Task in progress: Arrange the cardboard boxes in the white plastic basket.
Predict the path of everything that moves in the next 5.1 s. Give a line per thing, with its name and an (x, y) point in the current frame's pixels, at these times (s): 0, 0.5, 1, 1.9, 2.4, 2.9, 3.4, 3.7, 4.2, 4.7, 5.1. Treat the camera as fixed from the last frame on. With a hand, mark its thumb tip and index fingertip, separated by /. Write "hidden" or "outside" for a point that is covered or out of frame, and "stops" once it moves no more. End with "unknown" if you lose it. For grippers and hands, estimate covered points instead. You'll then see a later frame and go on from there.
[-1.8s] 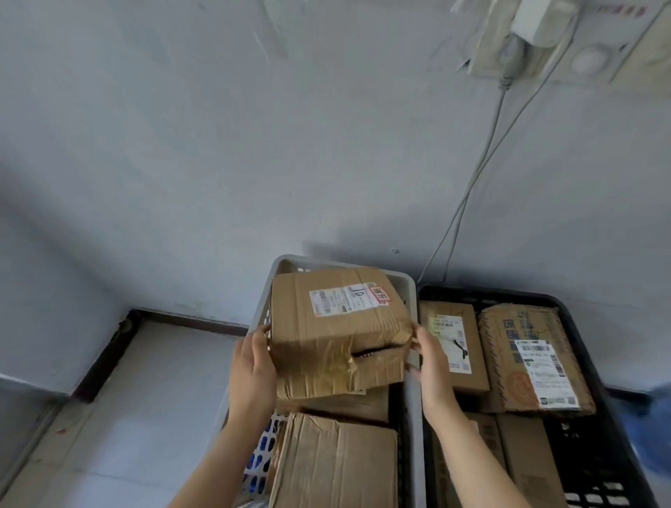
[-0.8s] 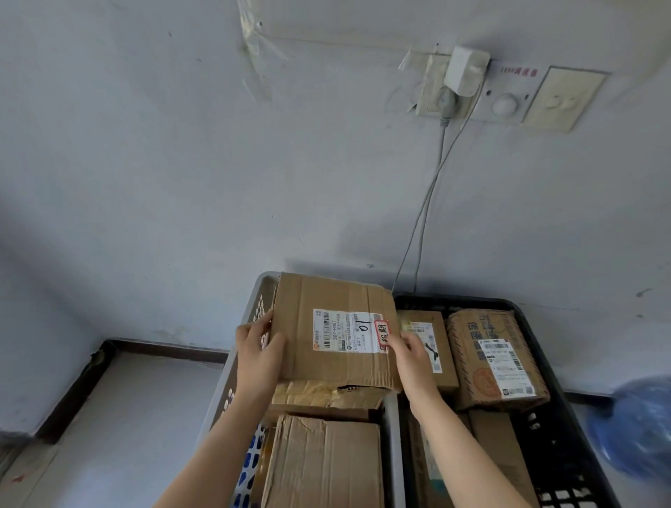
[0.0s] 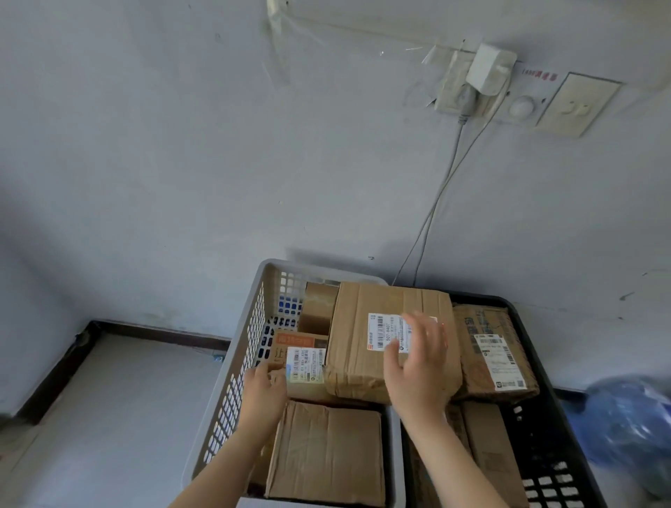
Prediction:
large torn cardboard box marked 10: (391, 341) (389, 317) stops
orange printed cardboard box: (299, 367) (278, 339) (291, 352) (300, 368) stops
small cardboard box with label and clear tape: (318, 307) (318, 307) (318, 307) (326, 307) (322, 304) (308, 306) (302, 313) (296, 312) (292, 313) (287, 325) (291, 322)
left hand: (281, 373)/(281, 364) (278, 333)/(279, 326) (291, 332)/(290, 340) (293, 302)/(296, 300) (296, 299)/(305, 308) (305, 272)/(299, 279) (286, 292)/(287, 293) (280, 290)/(269, 298) (276, 299)/(267, 311) (266, 317)/(267, 311) (268, 319)/(273, 313)
right hand: (395, 339)/(404, 317) (286, 348)/(313, 331) (317, 330)/(320, 335) (339, 341)/(336, 351) (360, 315)/(348, 316) (333, 304)/(321, 314) (330, 291)/(326, 303) (329, 284)/(326, 312) (307, 298)/(314, 328) (294, 321)/(312, 348) (297, 345)/(307, 358)

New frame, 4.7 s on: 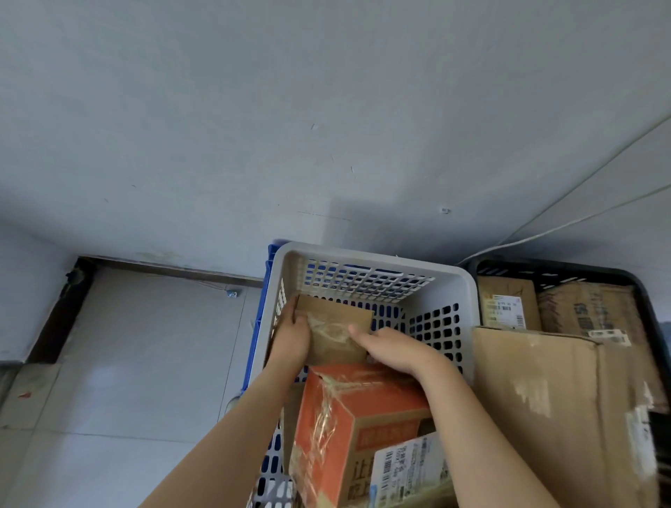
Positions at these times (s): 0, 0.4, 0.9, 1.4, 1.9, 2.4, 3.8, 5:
small cardboard box with label and clear tape: (333, 331) (341, 333) (352, 337) (333, 332) (335, 329) (354, 331) (345, 330) (357, 323)
left hand: (298, 310)/(297, 294) (304, 318)/(309, 307) (338, 341)/(318, 342) (316, 327)/(314, 332) (327, 338)/(305, 322) (342, 349)/(349, 374) (318, 327)/(280, 335) (332, 337)/(310, 318)
right hand: (343, 325)/(362, 345) (350, 361)/(360, 369) (377, 310)/(370, 324) (371, 303)/(363, 333) (355, 333)/(354, 341) (370, 314)/(372, 324) (372, 308)/(398, 322) (389, 334)/(399, 325)

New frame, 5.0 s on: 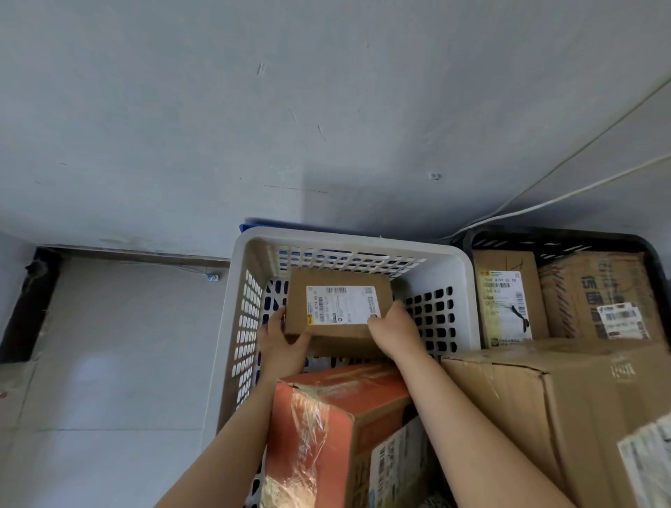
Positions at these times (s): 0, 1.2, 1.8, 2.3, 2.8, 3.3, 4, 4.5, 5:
orange printed cardboard box: (346, 438) (362, 308) (374, 331) stops
flat cardboard box with white label: hidden (340, 446) (336, 433) (329, 416) (358, 430) hidden hidden hidden hidden
plain creased cardboard box: hidden outside outside outside outside (387, 493) outside stops
cardboard box with yellow tape: hidden hidden (315, 500) (315, 500) (315, 500) (315, 500) outside outside outside
left hand: (311, 328)/(286, 307) (309, 337)/(306, 305) (306, 433)/(301, 444) (298, 441)/(293, 437) (297, 502)/(275, 476) (290, 462)/(279, 410) outside/(265, 489) outside outside
right hand: (375, 319)/(387, 308) (378, 323)/(401, 286) (371, 420)/(361, 428) (411, 431)/(419, 400) outside/(445, 450) (403, 444)/(422, 379) (388, 504)/(405, 468) outside outside/(474, 492)

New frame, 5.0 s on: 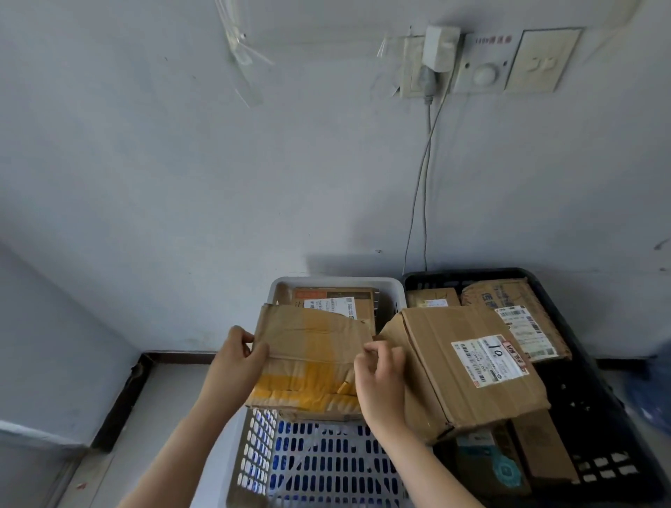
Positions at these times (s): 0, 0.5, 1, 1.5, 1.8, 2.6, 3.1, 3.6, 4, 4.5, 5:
large torn cardboard box marked 10: (463, 369) (463, 369) (454, 368) (461, 380) (468, 460) (311, 468) (314, 422) (310, 441) (319, 467) (320, 454) (311, 452)
cardboard box with yellow tape: (312, 356) (314, 351) (317, 354) (282, 361) (282, 361) (282, 361) (282, 361) (282, 361) (282, 361) (282, 361) (287, 302)
left hand: (264, 343)/(258, 347) (272, 359)/(262, 344) (304, 381)/(273, 342) (416, 383)/(414, 371) (369, 378)/(374, 360) (236, 398)/(260, 412) (242, 377)/(275, 378) (253, 370)/(278, 387) (278, 457)/(273, 435) (279, 418)/(264, 401) (247, 317)/(253, 303)
right hand: (359, 353)/(362, 350) (342, 375)/(350, 339) (518, 383)/(541, 380) (548, 390)/(548, 403) (613, 414)/(559, 400) (365, 379)/(369, 399) (375, 371)/(378, 361) (375, 386)/(386, 380) (359, 452)/(380, 414) (374, 430)/(391, 402) (364, 293)/(353, 290)

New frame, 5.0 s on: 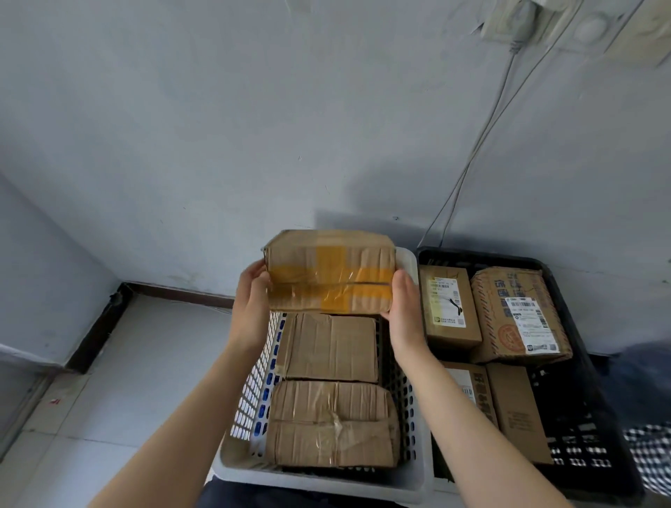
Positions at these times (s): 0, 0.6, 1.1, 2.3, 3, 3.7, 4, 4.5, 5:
cardboard box with yellow tape: (330, 271) (315, 321) (342, 374) (334, 345) (335, 328) (342, 401) (320, 386) (328, 393) (330, 383)
left hand: (260, 272)/(267, 258) (237, 302)/(252, 309) (295, 349)/(289, 335) (266, 337)/(291, 343) (289, 315)/(284, 306) (277, 373)/(302, 400) (260, 361)/(282, 382) (265, 381)/(286, 403) (260, 381)/(276, 401)
right hand: (398, 267)/(382, 260) (391, 306)/(378, 320) (408, 355)/(400, 353) (386, 333)/(387, 332) (378, 324)/(386, 321) (412, 371)/(381, 390) (396, 361)/(388, 373) (398, 369)/(383, 389) (401, 382)/(387, 404)

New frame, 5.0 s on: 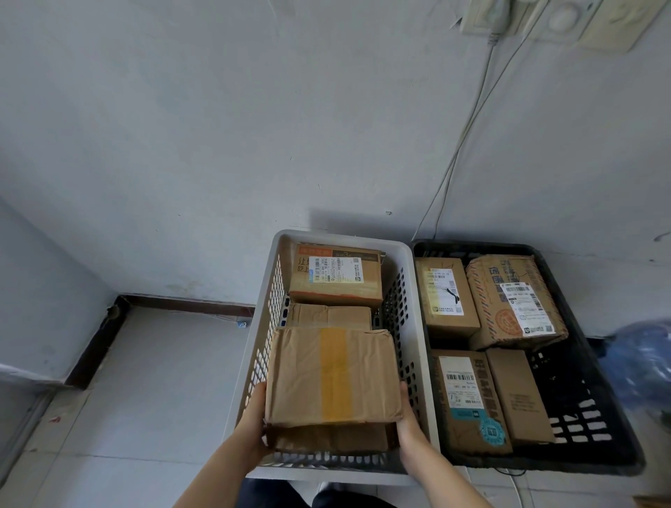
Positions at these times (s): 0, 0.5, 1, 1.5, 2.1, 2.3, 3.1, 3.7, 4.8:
large torn cardboard box marked 10: (332, 438) (332, 438) (332, 438) (332, 438) (338, 397) (332, 394) (342, 414) (335, 409) (319, 406)
plain creased cardboard box: (330, 315) (330, 315) (330, 315) (330, 315) (330, 315) (330, 315) (345, 325) (318, 332) (318, 332)
cardboard box with yellow tape: (334, 376) (338, 375) (344, 269) (352, 254) stops
left hand: (265, 378)/(282, 398) (273, 347)/(285, 358) (295, 270)/(294, 273) (300, 268)/(298, 262) (310, 394)/(289, 391) (296, 382)/(284, 380) (321, 363)/(317, 346) (300, 366)/(272, 381) (292, 372)/(272, 346)
right hand: (404, 370)/(391, 394) (389, 348)/(384, 354) (401, 277)/(396, 274) (405, 255)/(403, 256) (372, 400)/(400, 394) (376, 403)/(399, 392) (381, 355)/(397, 355) (370, 359)/(388, 359) (359, 393)/(369, 379)

